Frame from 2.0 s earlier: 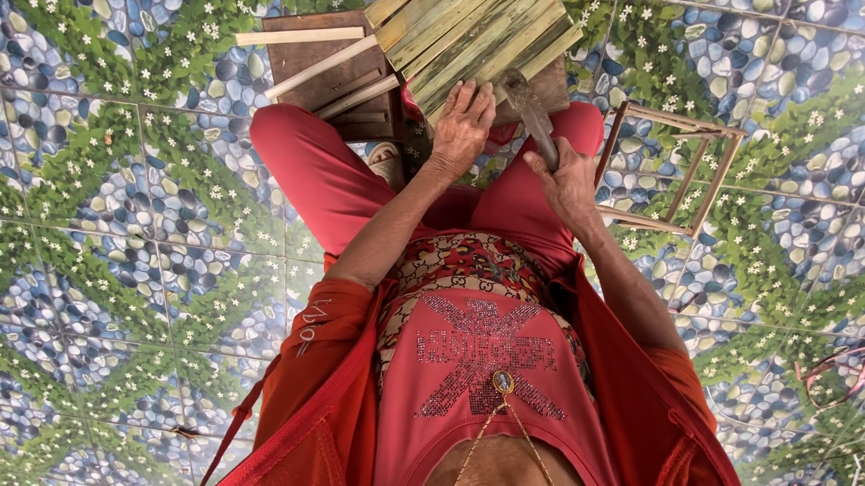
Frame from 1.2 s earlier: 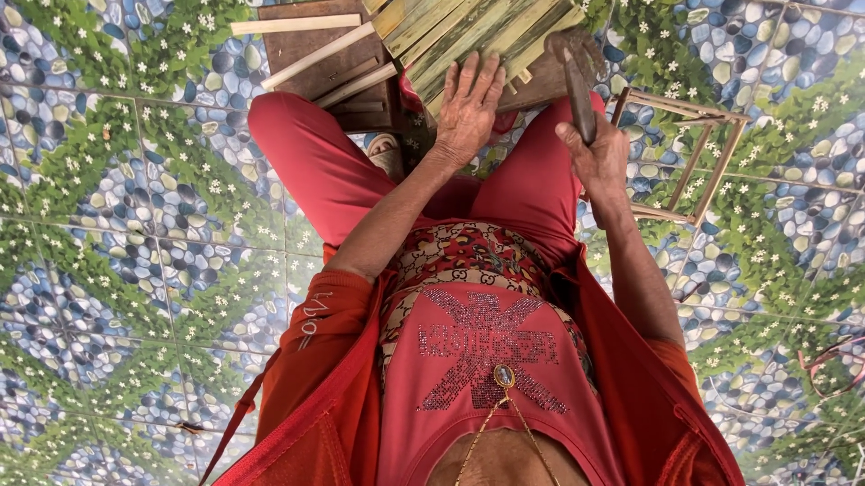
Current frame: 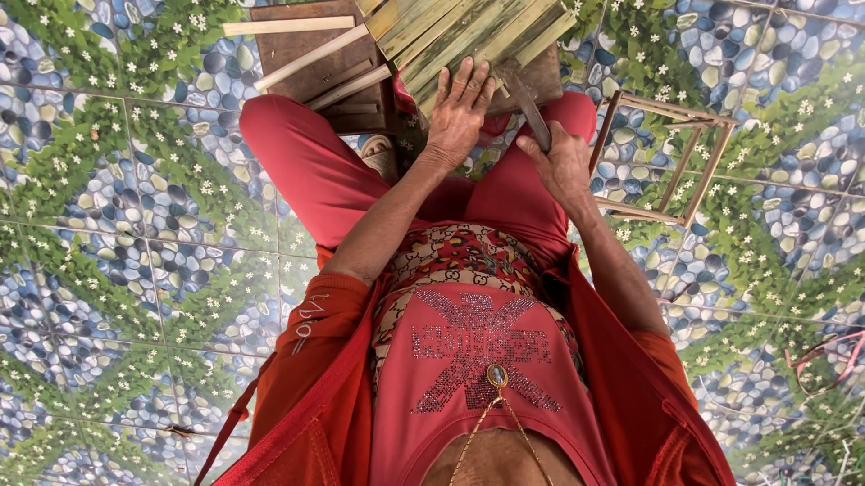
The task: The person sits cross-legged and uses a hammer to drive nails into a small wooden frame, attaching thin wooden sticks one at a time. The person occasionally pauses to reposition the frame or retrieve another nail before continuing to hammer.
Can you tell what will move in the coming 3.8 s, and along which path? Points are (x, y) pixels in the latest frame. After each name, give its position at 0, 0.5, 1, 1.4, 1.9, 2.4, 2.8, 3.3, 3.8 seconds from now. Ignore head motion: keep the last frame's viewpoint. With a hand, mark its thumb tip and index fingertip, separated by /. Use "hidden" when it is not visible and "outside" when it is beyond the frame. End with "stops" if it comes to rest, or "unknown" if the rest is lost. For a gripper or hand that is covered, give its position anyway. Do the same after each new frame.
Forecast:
metal claw hammer: (530, 108) (534, 113) (538, 105) (536, 105) (584, 121) (596, 129) (591, 123) (559, 109) (481, 44)
left hand: (468, 104)/(493, 76) (494, 98)/(474, 39) (490, 106)/(474, 45) (491, 103)/(475, 44) (494, 70)/(455, 12) (504, 71)/(473, 10) (502, 71)/(473, 12) (471, 83)/(456, 40) (526, 223)/(533, 211)
right hand: (518, 139)/(543, 145) (516, 147)/(541, 150) (524, 148)/(544, 152) (524, 151)/(547, 152) (557, 157)/(561, 164) (565, 158)/(566, 180) (556, 149)/(556, 179) (537, 145)/(546, 143) (487, 67)/(500, 33)

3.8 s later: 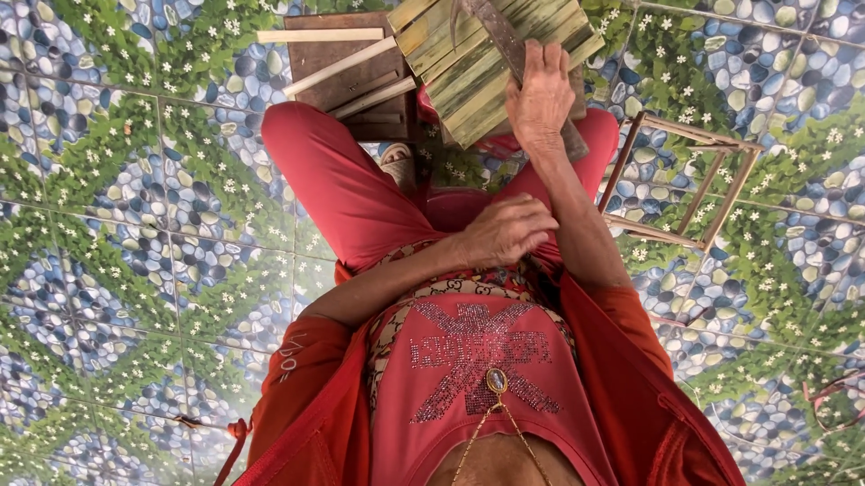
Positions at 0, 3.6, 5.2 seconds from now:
metal claw hammer: (515, 57) (531, 72) (531, 72)
left hand: (548, 235)/(555, 224) (685, 279)/(693, 231) (710, 271)/(749, 220)

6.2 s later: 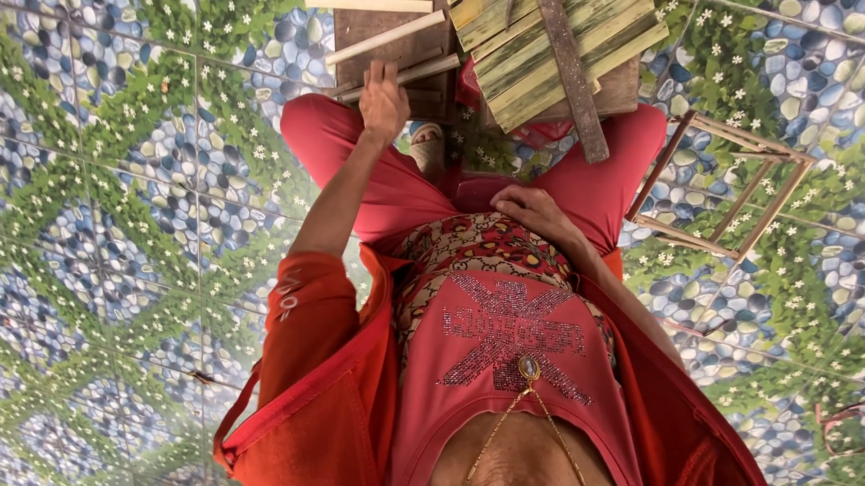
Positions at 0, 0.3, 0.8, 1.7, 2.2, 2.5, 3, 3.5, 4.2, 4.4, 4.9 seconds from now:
metal claw hammer: (573, 76) (573, 76) (573, 76) (573, 76) (573, 76) (573, 76) (573, 76) (573, 76) (578, 60) (612, 52) (801, 81)
flat bamboo strip: (369, 4) (374, 8) (389, 35) (383, 16) (536, 53) (563, 70) (562, 80) (653, 104) (603, 48) (628, 53) (698, 59)
flat bamboo strip: (384, 38) (384, 38) (401, 47) (423, 24) stops
left hand: (396, 87)/(396, 69) (391, 51)/outside (410, 52)/(421, 29) outside outside/(452, 12) (440, 64)/(451, 60) (411, 51)/(412, 23) (453, 109)/(456, 103) (459, 150)/(466, 134) (476, 152)/(485, 138) (524, 133)/(531, 132)
right hand: (496, 203)/(491, 204) (491, 203)/(489, 202) (499, 202)/(496, 199) (495, 199)/(491, 198) (519, 160)/(505, 145) (549, 164)/(531, 164) (566, 175)/(546, 171) (579, 148)/(583, 164) (576, 124)/(603, 114) (592, 120)/(608, 115) (766, 60)/(771, 64)

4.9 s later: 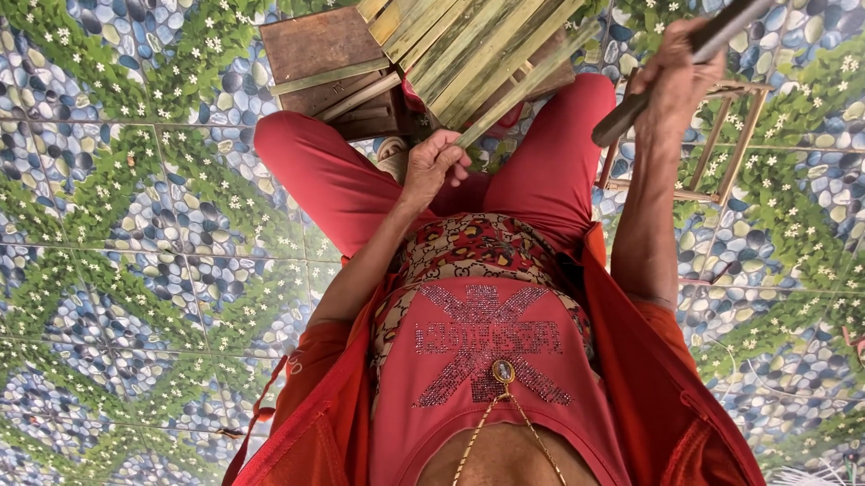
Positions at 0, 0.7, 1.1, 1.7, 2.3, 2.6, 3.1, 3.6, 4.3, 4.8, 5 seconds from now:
metal claw hammer: (703, 43) (599, 17) (596, 17) (593, 22) (595, 24) (594, 26) (597, 24) (594, 21) (608, 46) (611, 95) (589, 121)
flat bamboo strip: (524, 86) (518, 70) (511, 67) (514, 69) (515, 70) (516, 71) (516, 69) (516, 68) (521, 66) (520, 56) (520, 56)
thick wooden stick: (355, 99) (355, 99) (355, 99) (355, 99) (355, 99) (355, 99) (355, 99) (355, 99) (355, 99) (355, 99) (307, 97)
left hand: (459, 149)/(465, 146) (462, 133)/(466, 128) (445, 142)/(445, 128) (441, 136)/(447, 135) (450, 130)/(451, 134) (451, 130)/(451, 132) (452, 128)/(451, 133) (451, 128)/(450, 131) (447, 131)/(448, 130) (392, 141)/(390, 134) (336, 117)/(323, 95)
right hand: (666, 29)/(671, 33) (570, 23)/(581, 5) (567, 17)/(582, 4) (568, 17)/(584, 7) (570, 18)/(586, 9) (569, 16)/(585, 9) (569, 14)/(586, 10) (563, 12)/(580, 10) (578, 41)/(591, 40) (587, 101)/(594, 97) (575, 127)/(578, 126)

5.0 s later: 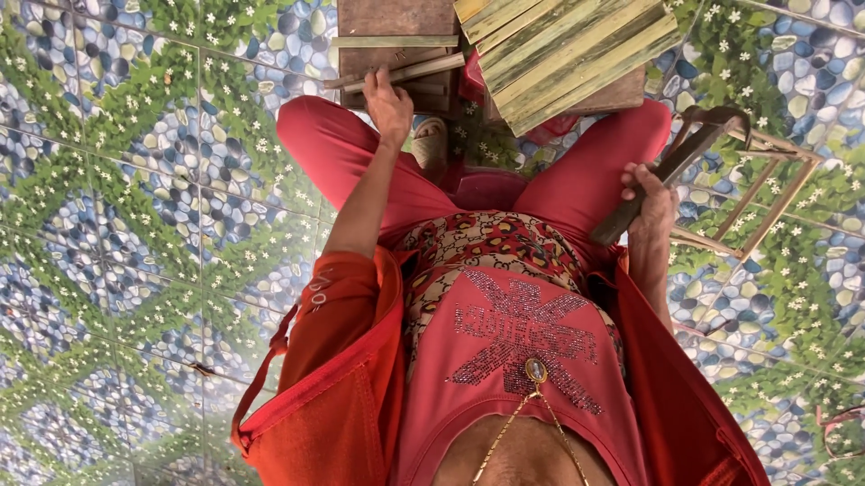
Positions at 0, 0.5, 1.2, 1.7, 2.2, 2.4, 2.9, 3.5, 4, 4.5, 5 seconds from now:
thick wooden stick: (406, 73) (405, 70) (400, 77) (397, 76) (399, 74) (401, 74) (395, 70) (396, 60) (400, 56) (412, 48) (392, 48)
left hand: (396, 92)/(390, 66) (394, 93)/(395, 62) (405, 92)/(393, 61) (422, 96)/(385, 68) (403, 70)/(374, 57) (403, 70)/(377, 57) (414, 90)/(399, 59) (434, 74)/(412, 49) (444, 78)/(427, 54) (446, 74)/(421, 45) (377, 66)/(383, 58)

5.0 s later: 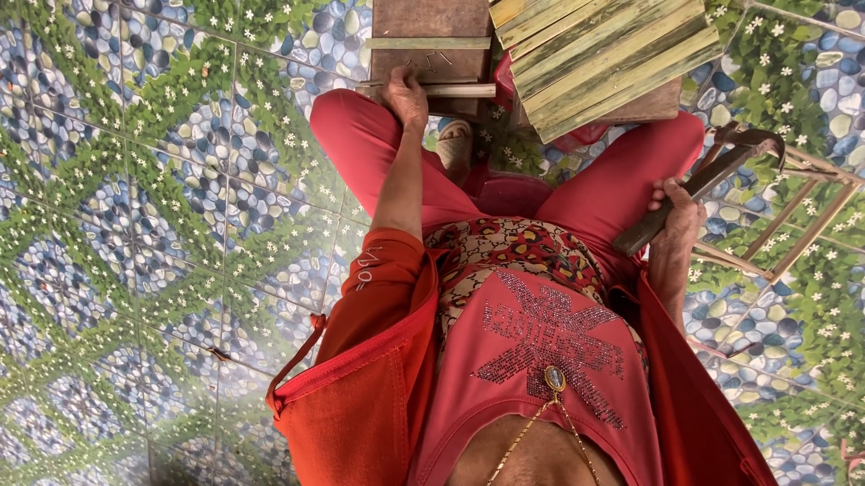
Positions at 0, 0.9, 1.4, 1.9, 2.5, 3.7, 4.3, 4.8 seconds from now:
metal claw hammer: (695, 186) (699, 194) (700, 196) (697, 191) (699, 196) (708, 106) (732, 69) (757, 91)
flat bamboo strip: (632, 96) (632, 96) (632, 96) (632, 96) (632, 96) (632, 96) (625, 107) (625, 122)
small metal nail: hidden hidden hidden (441, 81) (490, 104) (552, 133) (507, 43) (519, 27)
left hand: (407, 75)/(413, 68) (430, 68)/(431, 75) (406, 51)/(404, 53) (434, 79)/(438, 61) (481, 116)/(486, 83) (564, 134)/(564, 136) (512, 47)/(506, 46) (524, 30)/(518, 28)
right hand: (667, 183)/(667, 182) (666, 190)/(662, 190) (668, 191)/(667, 192) (666, 187)/(665, 188) (669, 193)/(668, 192) (665, 99)/(674, 99) (705, 55)/(726, 57) (715, 79)/(730, 82)

